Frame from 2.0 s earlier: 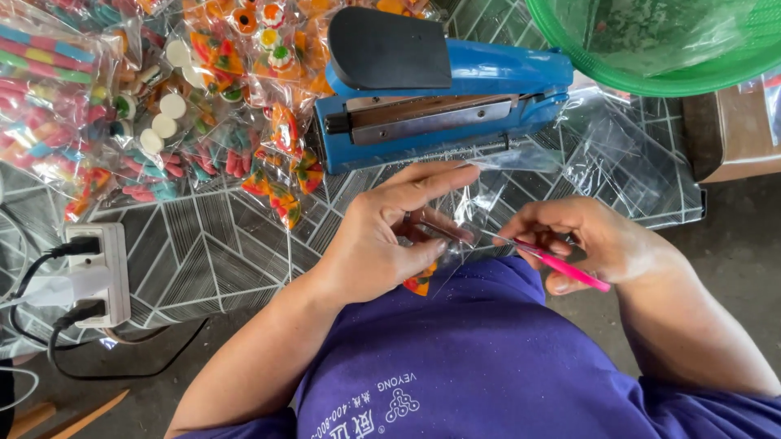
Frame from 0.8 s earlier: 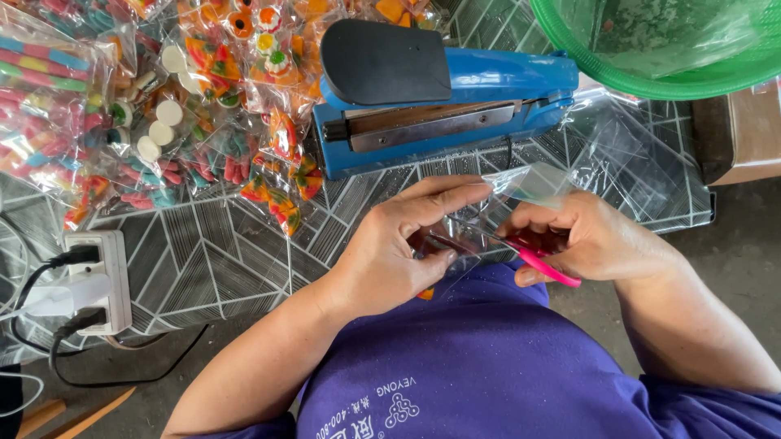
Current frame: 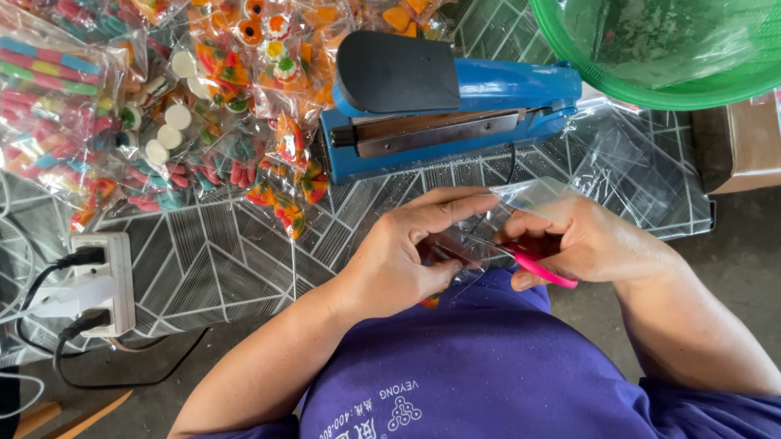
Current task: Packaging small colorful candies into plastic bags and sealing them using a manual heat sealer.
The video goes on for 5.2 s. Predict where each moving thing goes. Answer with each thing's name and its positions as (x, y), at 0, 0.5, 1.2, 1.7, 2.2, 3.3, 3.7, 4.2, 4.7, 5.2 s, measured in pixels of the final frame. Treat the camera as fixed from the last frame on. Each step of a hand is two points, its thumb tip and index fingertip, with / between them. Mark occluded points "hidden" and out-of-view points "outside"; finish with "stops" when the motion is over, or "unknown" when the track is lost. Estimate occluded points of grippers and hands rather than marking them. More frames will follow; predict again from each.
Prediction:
pink-handled scissors: (532, 263) (587, 181) (592, 175) stops
small packet of orange-red gummies: (437, 290) (283, 217) stops
clear plastic offcut: (532, 199) (325, 133) hidden hidden hidden hidden hidden hidden hidden hidden
small packet of orange candy: hidden hidden hidden hidden outside (224, 9) outside outside stops
left hand: (460, 266)/(495, 202) (319, 225)/(293, 155) (439, 244)/(444, 259) (406, 223)/(412, 214) outside outside (213, 42)/(204, 19) outside outside outside
right hand: (512, 288)/(517, 261) (603, 190)/(584, 157) (479, 298)/(489, 193) (617, 163)/(611, 153) (631, 141)/(665, 111) (567, 201)/(568, 196) (473, 246)/(468, 236) (469, 245)/(466, 222) stops

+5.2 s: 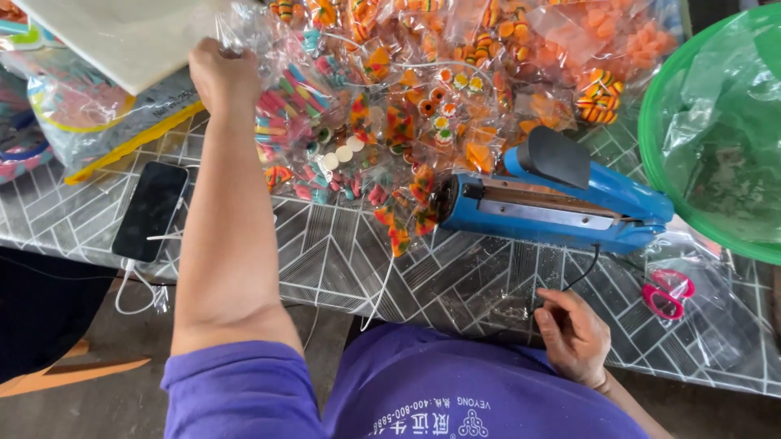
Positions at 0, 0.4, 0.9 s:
large clear bag of gummy worms: (283, 110) (335, 133) (519, 252)
left hand: (242, 56)/(234, 64) (286, 67)/(271, 82) (423, 141)/(399, 164)
right hand: (541, 311)/(541, 293) (512, 290)/(510, 263) (534, 304)/(532, 226)

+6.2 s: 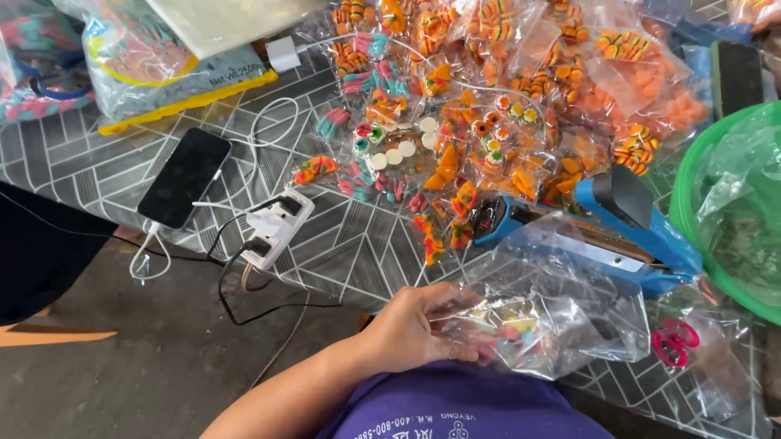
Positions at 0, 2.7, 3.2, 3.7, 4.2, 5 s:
large clear bag of gummy worms: (531, 323) (463, 334) (395, 275) (429, 268) (471, 266) (474, 312)
left hand: (473, 359)/(476, 308) (419, 388)/(439, 322) (335, 322)/(381, 266) (356, 254)/(395, 227) (377, 232)/(438, 222) (402, 276)/(435, 259)

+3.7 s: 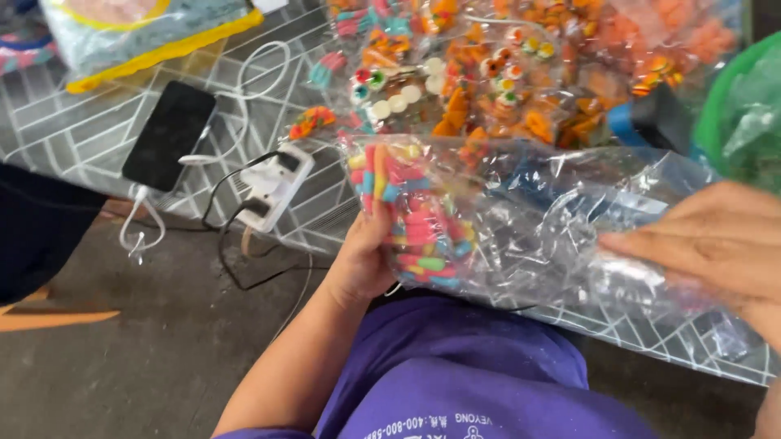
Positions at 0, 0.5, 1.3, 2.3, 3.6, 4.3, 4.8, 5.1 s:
large clear bag of gummy worms: (464, 222) (510, 219) (507, 269) (532, 286) (548, 283) (532, 261) (525, 270) (532, 274)
small packet of gummy worms: hidden hidden hidden hidden (533, 247) (532, 231) (546, 243) (543, 253)
left hand: (383, 207)/(421, 180) (405, 184)/(467, 175) (430, 232)/(462, 215) (485, 234)/(506, 211) (521, 281)/(534, 264) (523, 291)/(512, 238) (507, 281)/(510, 247) (517, 288)/(523, 236)
right hand: (679, 269)/(611, 242) (690, 298)/(644, 269) (719, 279)/(710, 241) (552, 296)/(555, 230) (563, 280)/(569, 240) (561, 269)/(567, 222) (567, 279)/(571, 226) (565, 297)/(560, 276)

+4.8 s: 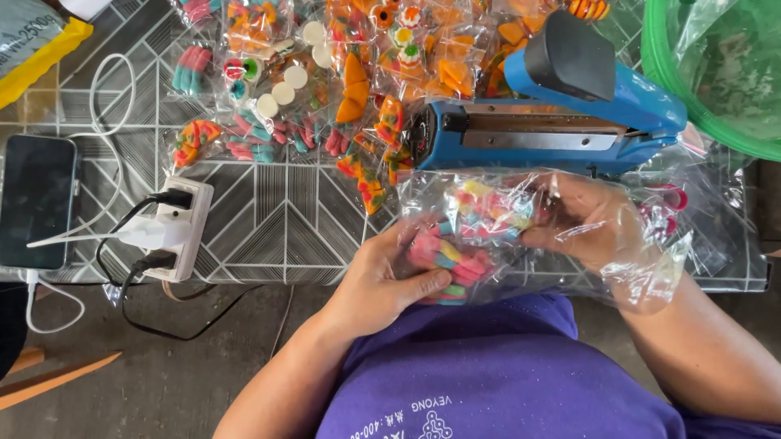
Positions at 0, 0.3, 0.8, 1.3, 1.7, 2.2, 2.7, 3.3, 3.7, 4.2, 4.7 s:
large clear bag of gummy worms: (470, 250) (480, 251) (478, 257) (476, 259) (471, 263) (464, 254) (466, 252) (473, 265) (467, 269) (463, 258) (464, 241)
small packet of gummy worms: (491, 210) (493, 217) (500, 217) (495, 214) (483, 215) (480, 198) (474, 202) (484, 214) (480, 215) (459, 200) (442, 179)
left hand: (448, 274)/(446, 232) (457, 282)/(455, 219) (452, 293)/(444, 205) (457, 302)/(456, 248) (453, 301)/(445, 260) (435, 271)/(438, 263) (425, 264)/(409, 284) (444, 278)/(449, 260) (453, 291)/(452, 275) (433, 300)/(441, 250) (411, 272)/(435, 235)
right hand: (520, 244)/(513, 184) (524, 260)/(516, 238) (495, 243)/(485, 215) (504, 257)/(489, 222) (514, 254)/(495, 215) (529, 226)/(498, 169) (523, 225)/(502, 172) (542, 210)/(536, 198) (518, 219)/(491, 184) (484, 238)/(490, 171) (466, 285)/(455, 136)

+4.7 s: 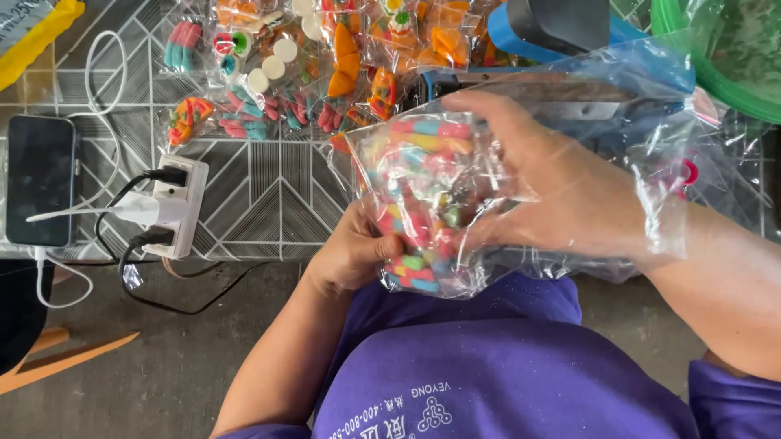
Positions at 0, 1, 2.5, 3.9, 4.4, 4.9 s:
large clear bag of gummy worms: (451, 213) (408, 186) (425, 224) (364, 210) (296, 179) (316, 187)
small packet of gummy worms: (427, 149) (468, 201) (420, 166) (465, 158) (535, 176) (514, 171)
left hand: (398, 245)/(424, 209) (356, 210)/(391, 186) (361, 193)/(384, 208) (271, 166)/(314, 142) (190, 167)/(226, 118) (226, 173)/(249, 125)
right hand: (450, 256)/(441, 104) (526, 183)/(516, 167) (465, 200)/(469, 129) (502, 176)/(464, 145) (544, 207)/(548, 149) (532, 199)/(537, 171)

